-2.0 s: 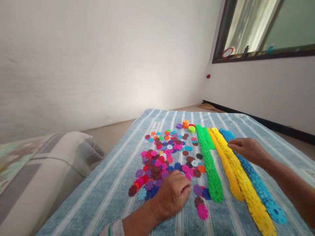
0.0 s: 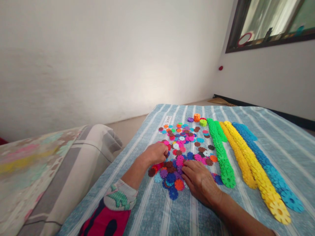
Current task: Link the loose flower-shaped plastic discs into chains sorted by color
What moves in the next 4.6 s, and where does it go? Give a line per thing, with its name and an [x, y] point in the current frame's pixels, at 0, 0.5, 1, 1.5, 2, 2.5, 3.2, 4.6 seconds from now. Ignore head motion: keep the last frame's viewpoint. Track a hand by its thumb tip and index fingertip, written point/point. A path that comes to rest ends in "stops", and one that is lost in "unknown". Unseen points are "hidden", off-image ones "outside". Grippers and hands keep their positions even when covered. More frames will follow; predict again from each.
blue flower-shaped disc: hidden hidden hidden hidden hidden [185, 154] [222, 134] [255, 133]
left hand: [162, 159]/[164, 160] [161, 161]/[163, 162] [164, 160]/[167, 159] [170, 162]/[172, 163] [175, 158]/[172, 156] [187, 157]/[184, 156] [185, 150]/[183, 148] [182, 150]/[181, 153]
right hand: [184, 173]/[182, 175] [183, 174]/[178, 171] [178, 176]/[175, 167] [179, 175]/[178, 165] [181, 171]/[182, 167] [188, 157]/[183, 156] [225, 134]/[223, 137] [251, 133]/[253, 132]

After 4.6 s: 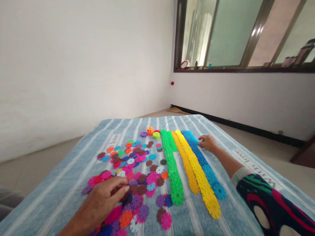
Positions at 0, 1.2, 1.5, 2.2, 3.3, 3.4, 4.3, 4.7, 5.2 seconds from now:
left hand: [128, 188]/[128, 191] outside [97, 227]/[103, 213] outside [117, 214]/[119, 211] [117, 215]/[122, 207] [115, 206]/[111, 204] [107, 185]/[107, 183] [104, 167]/[106, 162]
right hand: [197, 141]/[198, 140] outside [120, 233]/[121, 229] [124, 230]/[124, 234] [131, 224]/[130, 226] [131, 225]/[129, 226] [128, 224]/[126, 226] [128, 228]/[123, 235] [128, 232]/[123, 235]

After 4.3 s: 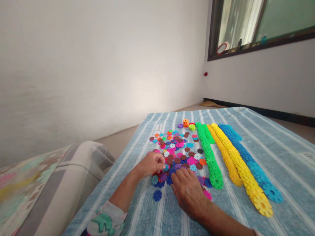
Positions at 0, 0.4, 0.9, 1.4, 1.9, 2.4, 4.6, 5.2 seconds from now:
blue flower-shaped disc: [155, 141] [155, 141] [155, 141] [156, 140] [157, 139] [183, 153] [239, 136] hidden
left hand: [166, 167]/[163, 166] [158, 154]/[158, 153] [153, 144]/[154, 140] unknown
right hand: [174, 183]/[173, 183] [174, 185]/[172, 188] [174, 187]/[172, 188] [173, 187]/[172, 187] [172, 185]/[172, 184] [182, 158]/[182, 160] [237, 137]/[240, 136] [224, 139]/[223, 139]

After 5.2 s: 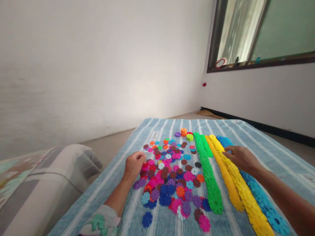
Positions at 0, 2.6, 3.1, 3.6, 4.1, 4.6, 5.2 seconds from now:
blue flower-shaped disc: [157, 143] hidden hidden hidden hidden hidden [187, 183]
left hand: [145, 156]/[146, 158] [157, 141]/[157, 142] [157, 145]/[157, 144] [171, 167]/[165, 166] [189, 175]/[182, 173] [188, 182]/[183, 179] [186, 181]/[184, 183]

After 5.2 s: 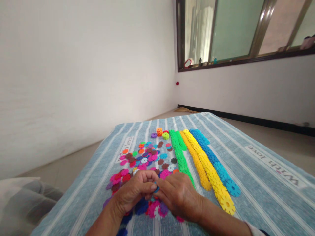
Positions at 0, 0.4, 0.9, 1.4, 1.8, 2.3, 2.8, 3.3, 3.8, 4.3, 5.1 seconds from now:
blue flower-shaped disc: [157, 189] [157, 188] [180, 168] [201, 153] [206, 151] [215, 143] [209, 142] [208, 141] [210, 140] [208, 141] hidden
left hand: [157, 186]/[158, 188] [159, 184]/[161, 190] [158, 178]/[156, 187] [160, 177]/[156, 186] [158, 175]/[154, 184] [158, 174]/[154, 183] [157, 174]/[154, 183] [157, 174]/[154, 183] [158, 174]/[154, 184] [158, 174]/[154, 183] [157, 177]/[155, 183]
right hand: [154, 192]/[158, 189] [158, 190]/[161, 190] [179, 169]/[186, 174] [202, 153]/[207, 160] [206, 147]/[209, 155] [214, 143]/[218, 148] [207, 142]/[209, 143] [207, 142]/[208, 141] [208, 142]/[209, 139] [207, 143]/[209, 141] [189, 159]/[189, 159]

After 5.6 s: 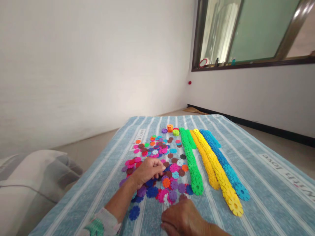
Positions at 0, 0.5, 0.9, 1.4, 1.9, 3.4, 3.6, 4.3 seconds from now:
left hand: [167, 168]/[163, 172] [157, 161]/[159, 164] [149, 157]/[149, 156] [149, 157]/[149, 158] [148, 148]/[149, 153] [152, 144]/[151, 148] [150, 142]/[149, 147] [157, 149]/[155, 152]

